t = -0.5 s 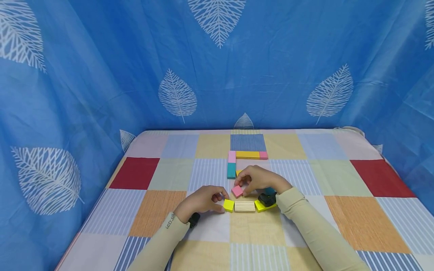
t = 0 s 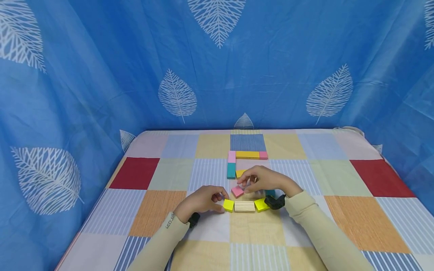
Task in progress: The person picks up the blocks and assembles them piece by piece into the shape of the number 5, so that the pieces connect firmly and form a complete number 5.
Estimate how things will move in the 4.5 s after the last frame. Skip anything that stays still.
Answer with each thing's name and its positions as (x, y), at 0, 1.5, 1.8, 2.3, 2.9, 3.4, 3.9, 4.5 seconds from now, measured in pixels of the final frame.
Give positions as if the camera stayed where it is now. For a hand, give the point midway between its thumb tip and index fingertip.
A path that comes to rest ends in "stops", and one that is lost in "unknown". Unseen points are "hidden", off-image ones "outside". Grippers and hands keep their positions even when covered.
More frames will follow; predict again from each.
left hand: (227, 208) (227, 208) (227, 208) (227, 208) (227, 209) (227, 203) (234, 191) (239, 192)
right hand: (243, 190) (272, 203) stops

